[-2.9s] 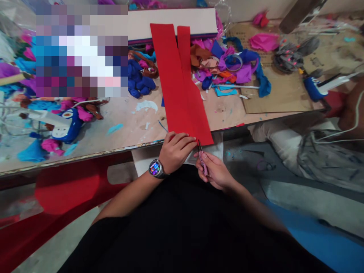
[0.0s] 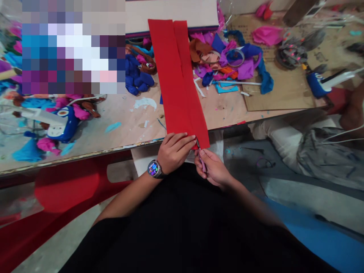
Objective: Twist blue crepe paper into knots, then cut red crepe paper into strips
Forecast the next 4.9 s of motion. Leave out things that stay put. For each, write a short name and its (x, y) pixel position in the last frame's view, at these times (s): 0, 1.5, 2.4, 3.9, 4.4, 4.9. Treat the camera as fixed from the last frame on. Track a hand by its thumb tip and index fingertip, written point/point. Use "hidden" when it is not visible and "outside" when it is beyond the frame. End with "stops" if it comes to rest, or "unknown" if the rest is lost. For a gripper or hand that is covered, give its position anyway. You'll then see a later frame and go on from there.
red crepe paper sheet: (178, 87) (178, 91) (177, 97) (177, 99) stops
pink thread snips: (202, 157) (200, 154) (200, 152) stops
left hand: (190, 148)/(198, 142) (188, 153)/(198, 146) (188, 159)/(199, 151) (176, 159)/(188, 150) (179, 159)/(188, 148) (180, 160)/(187, 147)
right hand: (199, 149)/(196, 156) (200, 145)/(199, 161) (199, 144)/(195, 153) (199, 141)/(196, 145) (197, 141)/(194, 145) (201, 142)/(193, 151)

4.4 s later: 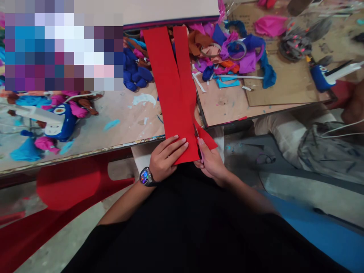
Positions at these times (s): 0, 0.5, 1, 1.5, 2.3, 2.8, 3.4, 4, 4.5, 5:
pink thread snips: (200, 145) (201, 147) (201, 147) (201, 147) (201, 145) (200, 144) (209, 174) (215, 169) (210, 150) (202, 156)
left hand: (180, 156)/(189, 145) (181, 157)/(188, 144) (183, 158)/(189, 144) (181, 158)/(189, 145) (182, 160)/(189, 147) (179, 158)/(188, 147) (176, 149)/(186, 137) (176, 148)/(187, 137) (177, 158)/(186, 146) (179, 168)/(187, 153)
right hand: (198, 138)/(195, 142) (202, 139)/(194, 147) (201, 142)/(196, 151) (199, 143)/(199, 149) (201, 139)/(197, 149) (200, 140)/(195, 143) (214, 175)/(201, 183) (212, 171)/(213, 181) (209, 143)/(199, 148) (201, 150)/(195, 155)

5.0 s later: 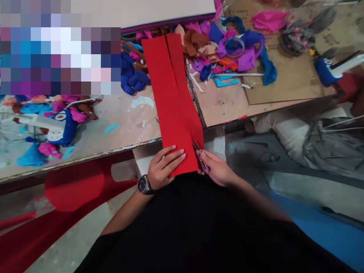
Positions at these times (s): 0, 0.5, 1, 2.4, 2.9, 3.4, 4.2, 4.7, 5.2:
red crepe paper sheet: (173, 103) (172, 107) (171, 107) (170, 107) (170, 107) (171, 109) (170, 108) (168, 108) (132, 122)
pink thread snips: (201, 158) (198, 157) (198, 160) (192, 152) (191, 151) (192, 152) (191, 152) (198, 165) (201, 125)
left hand: (178, 170)/(185, 155) (178, 176)/(184, 159) (176, 177)/(182, 159) (176, 174)/(181, 155) (175, 181)/(182, 156) (176, 171)/(181, 155) (170, 160)/(180, 152) (155, 158)/(158, 143) (93, 150)/(109, 142)
right hand: (199, 152)/(194, 156) (197, 153)/(192, 157) (196, 153)/(191, 157) (190, 149)/(191, 159) (188, 149)/(191, 158) (189, 150)/(190, 158) (188, 148)/(192, 159) (199, 175)/(195, 170) (198, 130)/(191, 125)

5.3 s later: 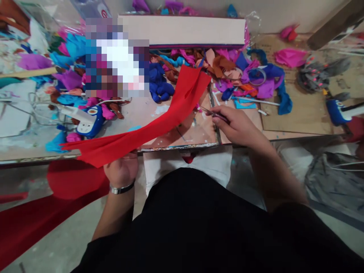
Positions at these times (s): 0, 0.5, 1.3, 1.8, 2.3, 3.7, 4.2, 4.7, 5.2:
red crepe paper sheet: (156, 128) (114, 119) (195, 74) (196, 100) (196, 107) (203, 107) (201, 123) (198, 135) (199, 138)
pink thread snips: (213, 114) (183, 89) (220, 89) (221, 111) (219, 116) (225, 126) (218, 145) (211, 139) (210, 136)
left hand: (120, 147)/(125, 145) (98, 131)/(101, 135) (187, 67)/(182, 59) (196, 114)/(192, 89) (200, 110)/(200, 92) (194, 135)/(208, 126) (188, 135)/(199, 125) (186, 148)/(198, 137) (187, 149)/(198, 137)
right hand: (211, 122)/(206, 115) (178, 101)/(177, 97) (210, 91)/(214, 93) (210, 115)/(208, 111) (213, 120)/(211, 113) (225, 122)/(218, 123) (217, 138)/(211, 145) (210, 131)/(204, 141) (209, 132)/(201, 136)

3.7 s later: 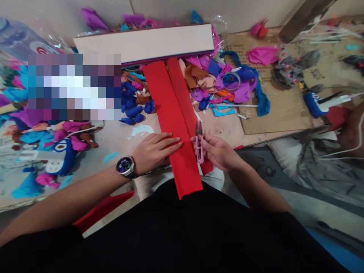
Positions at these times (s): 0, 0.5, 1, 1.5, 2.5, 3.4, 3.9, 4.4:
red crepe paper sheet: (176, 125) (171, 147) (170, 160) (171, 164) (172, 166) (171, 170) (169, 173) (167, 178)
pink thread snips: (200, 144) (194, 165) (187, 159) (186, 156) (186, 156) (186, 153) (184, 151) (183, 152)
left hand: (173, 154)/(184, 145) (159, 164)/(169, 151) (159, 178)/(169, 164) (159, 179)/(169, 165) (161, 183)/(171, 169) (160, 185)/(170, 171) (159, 187)/(169, 174) (158, 191)/(168, 178)
right hand: (198, 141)/(193, 140) (192, 159)/(189, 164) (183, 153)/(182, 161) (183, 154)/(179, 156) (181, 149)/(180, 156) (181, 146)/(181, 154) (179, 146)/(176, 151) (179, 147)/(179, 156)

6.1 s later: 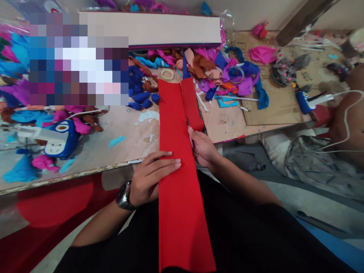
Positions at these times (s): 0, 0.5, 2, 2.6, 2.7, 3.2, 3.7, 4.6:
left hand: (170, 180)/(182, 164) (168, 180)/(179, 166) (170, 150)/(181, 138) (171, 153)/(183, 142) (170, 153)/(182, 143) (171, 155)/(182, 144) (171, 156)/(183, 145) (172, 161)/(185, 150)
right hand: (186, 125)/(188, 139) (186, 132)/(179, 137) (185, 129)/(179, 136) (186, 127)/(178, 135) (185, 126)/(178, 135) (185, 129)/(176, 134) (186, 128)/(177, 134) (185, 125)/(176, 129)

